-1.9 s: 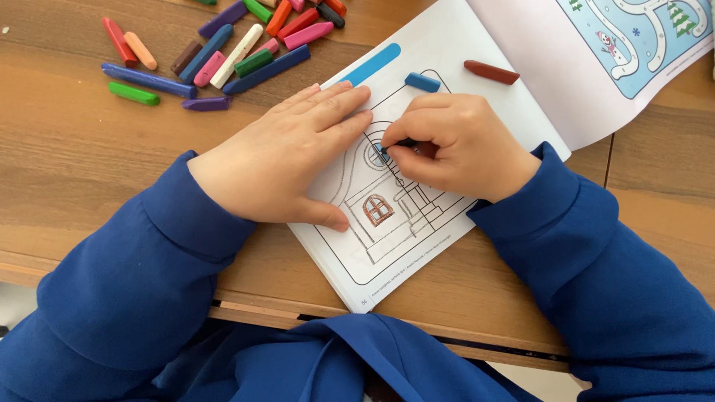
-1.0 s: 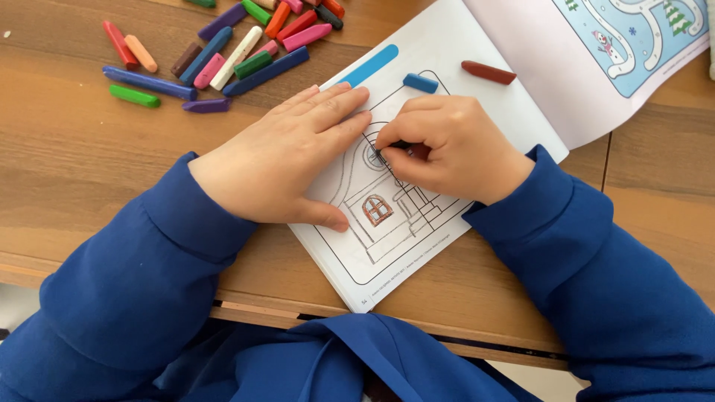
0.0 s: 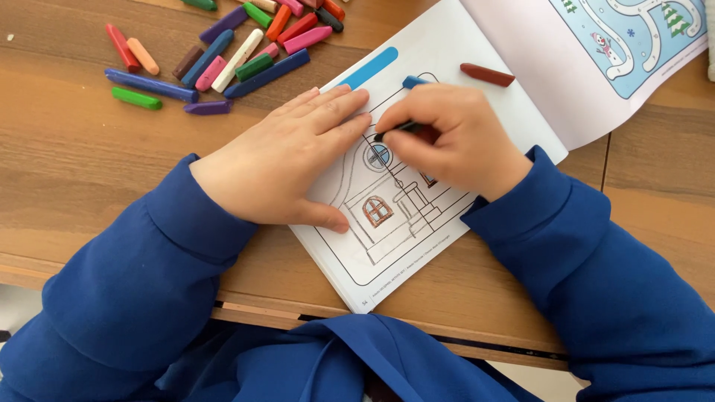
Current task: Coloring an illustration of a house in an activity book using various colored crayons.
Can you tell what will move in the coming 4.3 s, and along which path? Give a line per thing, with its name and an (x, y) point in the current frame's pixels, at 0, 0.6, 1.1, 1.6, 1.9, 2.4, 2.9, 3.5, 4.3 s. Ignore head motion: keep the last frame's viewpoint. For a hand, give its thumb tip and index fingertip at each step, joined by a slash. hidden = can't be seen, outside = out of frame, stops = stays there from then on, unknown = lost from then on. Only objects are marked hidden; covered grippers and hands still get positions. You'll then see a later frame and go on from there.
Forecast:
black crayon: (393, 131) (384, 145) (390, 159) (385, 158) (379, 149) (394, 159) (383, 141) (382, 146) (406, 137)
right hand: (394, 138)/(381, 129) (383, 149)/(370, 143) (391, 161)/(381, 159) (385, 160)/(375, 160) (380, 152)/(370, 145) (395, 163)/(388, 163) (382, 144)/(370, 137) (380, 150)/(370, 145) (404, 141)/(394, 139)

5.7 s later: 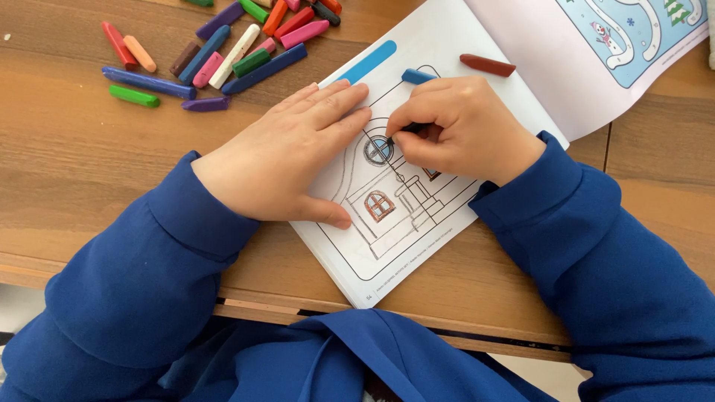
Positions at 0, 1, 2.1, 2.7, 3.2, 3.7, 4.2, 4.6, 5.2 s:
black crayon: (407, 131) (397, 155) (392, 131) (395, 130) (381, 153) (397, 157) (399, 139) (390, 138) (404, 136)
right hand: (403, 138)/(393, 134) (391, 160)/(384, 160) (388, 136)/(378, 133) (392, 135)/(382, 131) (378, 155)/(372, 154) (394, 163)/(389, 162) (402, 142)/(390, 142) (390, 146)/(377, 139) (403, 140)/(392, 138)

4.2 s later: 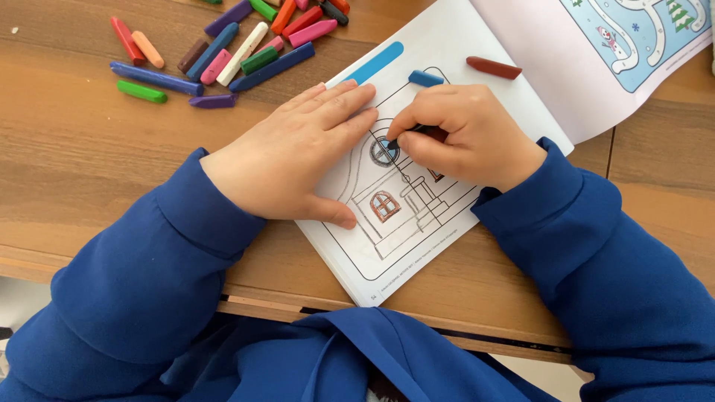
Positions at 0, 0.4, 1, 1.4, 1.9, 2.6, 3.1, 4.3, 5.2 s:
black crayon: (406, 135) (396, 134) (410, 132) (402, 139) (421, 105) (465, 129) (479, 104) (511, 118) (511, 118)
left hand: (347, 223)/(374, 112) (347, 224)/(374, 112) (348, 225)/(375, 112) (346, 225)/(373, 112) (344, 227)/(371, 115) (366, 233)/(388, 117) (360, 238)/(393, 130) (228, 16)/outside outside
right hand: (408, 139)/(395, 138) (395, 142)/(383, 135) (409, 137)/(398, 134) (399, 145)/(386, 140) (419, 113)/(405, 102) (460, 143)/(473, 139) (474, 111)/(479, 102) (406, 151)/(391, 118) (403, 159)/(389, 116)

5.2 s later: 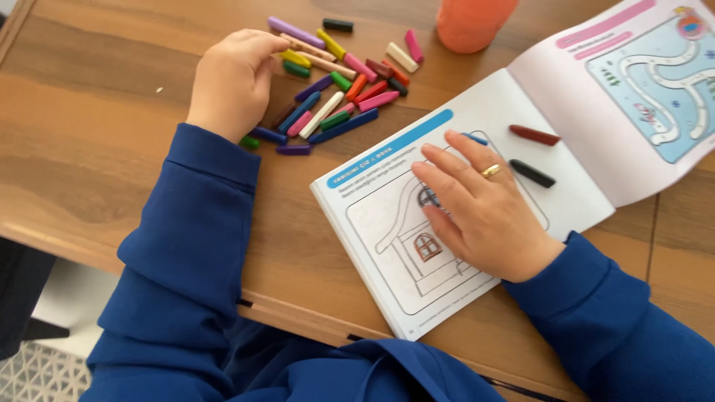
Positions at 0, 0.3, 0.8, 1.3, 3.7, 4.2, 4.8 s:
orange crayon: (356, 87) (356, 87) (356, 87) (356, 87) (367, 78) (379, 81) (506, 211)
short yellow crayon: (295, 58) (295, 58) (249, 67) (265, 90) (386, 139) stops
dark green crayon: (296, 69) (296, 69) (259, 70) (274, 91) (303, 84) stops
activity book: (520, 171) (520, 171) (482, 156) (474, 146) (486, 132) stops
left hand: (269, 62)/(286, 42) (278, 62)/(291, 57) (246, 78)/(241, 63) (252, 105)/(258, 85) unknown
right hand: (428, 204)/(417, 165) (442, 187)/(427, 153) (483, 177)/(495, 127) (484, 157)/(491, 107) (375, 67)/(376, 62) (387, 77)/(396, 74) (504, 228)/(499, 211)

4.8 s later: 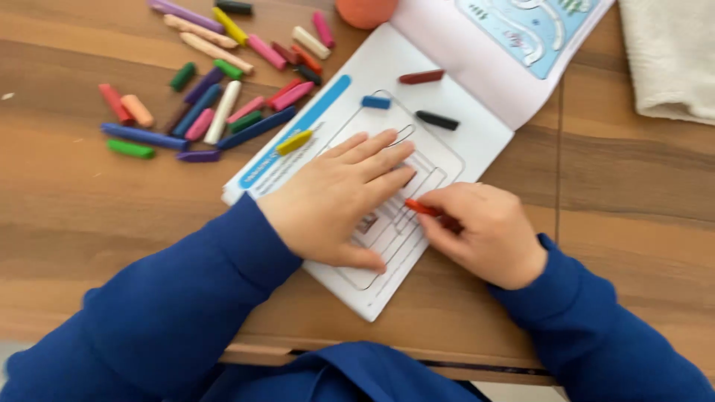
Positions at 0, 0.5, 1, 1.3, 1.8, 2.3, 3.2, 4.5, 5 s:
orange crayon: (426, 210) (417, 215) (413, 210) (414, 210) (411, 211) (414, 210) (406, 216) (408, 234) (407, 229)
left hand: (379, 265)/(411, 169) (367, 268)/(406, 171) (366, 270)/(406, 170) (362, 269)/(399, 156) (351, 274)/(403, 161) (353, 272)/(404, 162) (358, 274)/(402, 173) stops
right hand: (426, 218)/(420, 202) (415, 217)/(412, 204) (411, 214)/(414, 209) (413, 212)/(417, 206) (410, 212)/(414, 210) (409, 214)/(412, 211) (404, 218)/(404, 211) (412, 221)/(414, 223) (411, 218)/(413, 219)

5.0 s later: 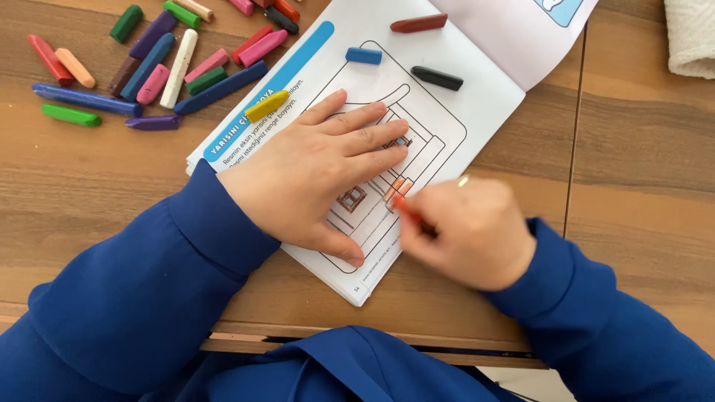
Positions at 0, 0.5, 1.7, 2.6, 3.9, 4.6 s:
orange crayon: (410, 212) (400, 212) (413, 196) (408, 206) (407, 212) (414, 189)

